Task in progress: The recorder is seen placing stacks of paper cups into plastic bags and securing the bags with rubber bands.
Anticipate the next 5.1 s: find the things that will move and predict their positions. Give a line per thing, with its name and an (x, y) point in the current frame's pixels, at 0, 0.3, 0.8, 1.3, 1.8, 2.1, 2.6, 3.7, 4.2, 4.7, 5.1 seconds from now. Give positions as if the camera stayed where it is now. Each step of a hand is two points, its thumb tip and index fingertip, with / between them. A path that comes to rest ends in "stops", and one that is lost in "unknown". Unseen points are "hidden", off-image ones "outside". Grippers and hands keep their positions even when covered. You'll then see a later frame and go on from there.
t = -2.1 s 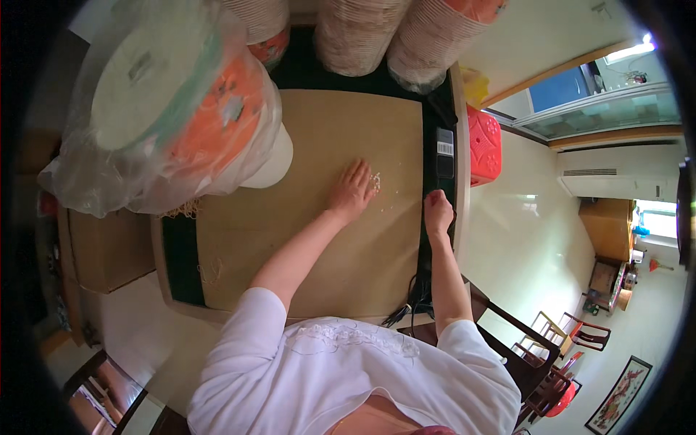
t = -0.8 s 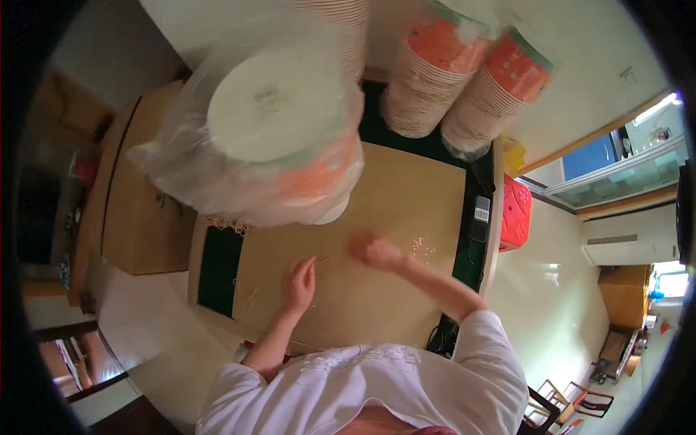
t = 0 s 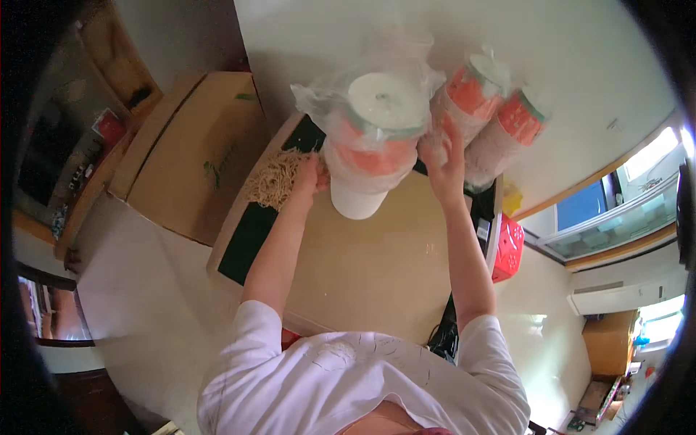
clear plastic bag: (370, 114) (362, 121) (358, 108) (472, 98) (492, 211) (464, 227) (437, 224) (448, 215) (442, 212) (442, 210) (457, 202)
black hole punch: (481, 204) (481, 204) (481, 204) (481, 204) (481, 204) (481, 204) (481, 204) (484, 202) (468, 208) (464, 211) (478, 205)
left hand: (311, 149)/(319, 160) (325, 159)/(333, 167) (335, 119)/(341, 121) (393, 108)/(395, 108) (383, 287)/(376, 264) (399, 247)/(399, 238) (439, 192)/(442, 174) (433, 198)/(432, 206) (434, 197)/(428, 201) (429, 216)/(433, 199) (450, 204)/(456, 193)
right hand: (426, 146)/(442, 118) (405, 147)/(395, 106) (386, 151)/(382, 104) (482, 106)/(487, 92) (516, 227)/(511, 220) (493, 232)/(488, 230) (459, 213)/(456, 219) (487, 210)/(494, 203) (477, 217)/(474, 195) (473, 214)/(471, 200) (490, 203)/(487, 192)

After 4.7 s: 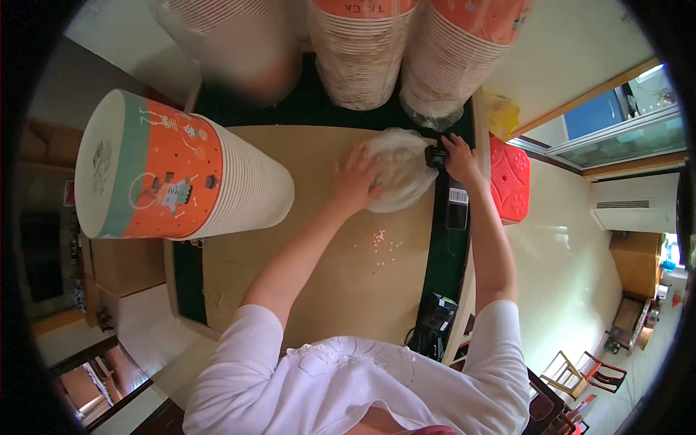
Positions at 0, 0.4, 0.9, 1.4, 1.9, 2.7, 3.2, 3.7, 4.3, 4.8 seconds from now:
clear plastic bag: (398, 169) (400, 170) (375, 179) stops
orange Halloween paper cup: (150, 166) (150, 166) (150, 166) (150, 166) (134, 194) (249, 242) (319, 333) stops
black hole punch: (437, 157) (443, 161) (432, 170) stops

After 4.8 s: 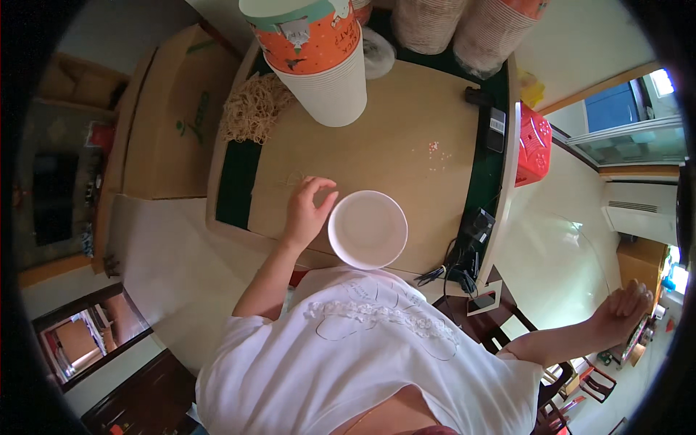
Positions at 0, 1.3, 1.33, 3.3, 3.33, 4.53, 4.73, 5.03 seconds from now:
clear plastic bag: (376, 54) (433, 87) (433, 87) (428, 90) stops
orange Halloween paper cup: (368, 229) (368, 229) (368, 229) (355, 195) (354, 195) (357, 161) (353, 167) (356, 184)
black hole punch: (478, 97) (466, 103) stops
piece of tan twine: hidden hidden hidden (381, 206) (380, 205) (382, 190) (384, 195) (391, 213)
left hand: (333, 192)/(332, 187) (451, 142)/(457, 132) (451, 143)/(457, 133) (350, 206)/(351, 197) (350, 207)/(352, 197) (377, 191)/(379, 184) (382, 197)/(385, 189) (383, 210)/(385, 207)
right hand: (645, 298)/(634, 308) (467, 118)/(466, 93) (467, 120)/(466, 94) (383, 210)/(384, 209) (379, 209)/(380, 208) (387, 191)/(389, 190) (388, 193)/(391, 191) (390, 212)/(392, 209)

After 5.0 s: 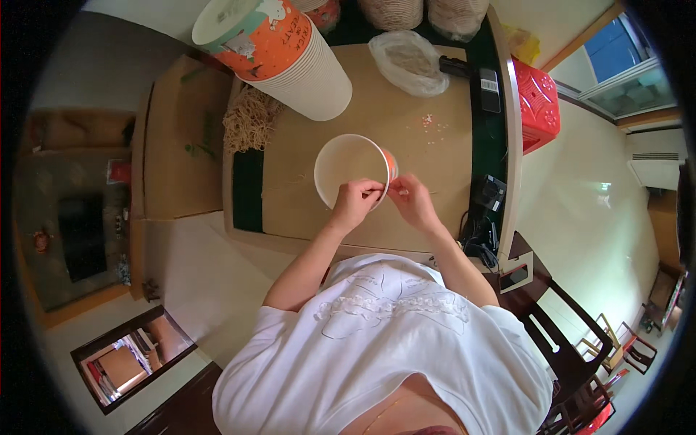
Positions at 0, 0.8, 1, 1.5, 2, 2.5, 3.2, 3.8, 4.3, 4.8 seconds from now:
orange Halloween paper cup: (355, 171) (362, 178) (361, 179) (371, 176) (370, 178) (366, 179) (365, 178) stops
piece of tan twine: (389, 192) (387, 193) (390, 197) (391, 180) (389, 178) (390, 176) (388, 179) stops
left hand: (379, 191)/(382, 188) (381, 181)/(382, 182) (387, 186)/(389, 185) (383, 177)/(380, 167) (382, 183)/(374, 174) (392, 182)/(381, 178) (388, 187)/(389, 185) (391, 180)/(390, 178) (387, 176)/(388, 178) (385, 177)/(388, 178)
right hand: (389, 191)/(391, 188) (422, 197)/(412, 174) (365, 177)/(349, 168) (393, 158)/(392, 158) (393, 170)/(393, 168) (401, 171)/(401, 172) (398, 171)/(398, 172) (399, 179)/(399, 176) (394, 182)/(394, 178) (396, 186)/(392, 177)

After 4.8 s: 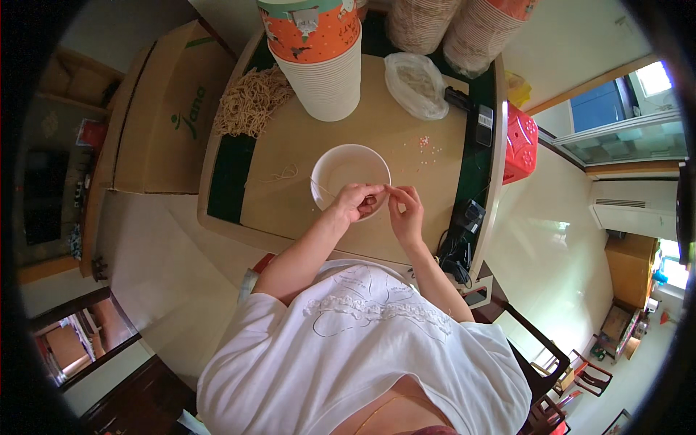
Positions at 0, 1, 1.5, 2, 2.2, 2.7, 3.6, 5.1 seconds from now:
orange Halloween paper cup: (351, 182) (349, 183) (349, 183) (349, 183) (350, 184) (350, 183) (346, 186) (365, 230)
piece of tan twine: (381, 190) (377, 190) (376, 191) (371, 198) (371, 199) (376, 189) (383, 176) (363, 185)
left hand: (379, 186)/(382, 188) (376, 186)/(377, 190) (376, 187)/(377, 190) (374, 186)/(374, 190) (374, 182)/(375, 191) (375, 184)/(374, 186) (374, 176)/(382, 163) (356, 165)/(357, 170)
right hand: (391, 196)/(389, 187) (386, 191)/(387, 188) (387, 192)/(387, 189) (385, 194)/(385, 190) (385, 196)/(385, 192) (384, 195)/(385, 191) (383, 191)/(385, 188) (370, 193)/(374, 195)

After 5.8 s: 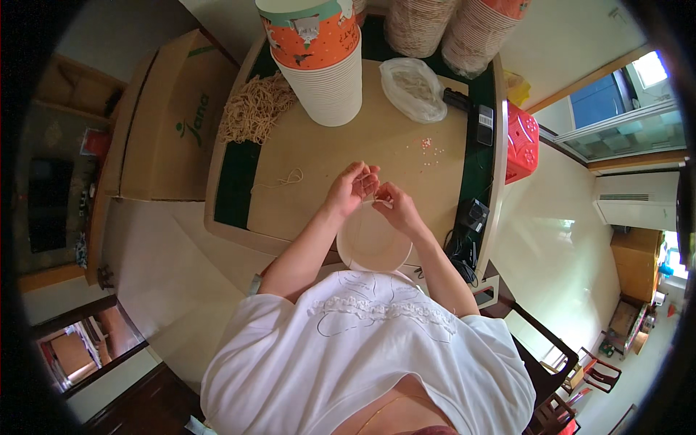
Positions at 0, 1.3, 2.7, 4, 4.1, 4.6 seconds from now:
clear plastic bag: (413, 90) (413, 90) (413, 90) (413, 90) (413, 90) (398, 100)
orange Halloween paper cup: (374, 234) (373, 231) (376, 234) (378, 207) stops
left hand: (360, 165)/(364, 173) (353, 164)/(356, 173) (353, 165)/(358, 174) (359, 179)/(361, 172) (381, 141)/(384, 128) (376, 137)/(376, 132)
right hand: (376, 204)/(379, 194) (375, 202)/(376, 197) (377, 200)/(375, 196) (426, 231)/(425, 227) (422, 239)/(422, 233) (420, 240)/(419, 237)

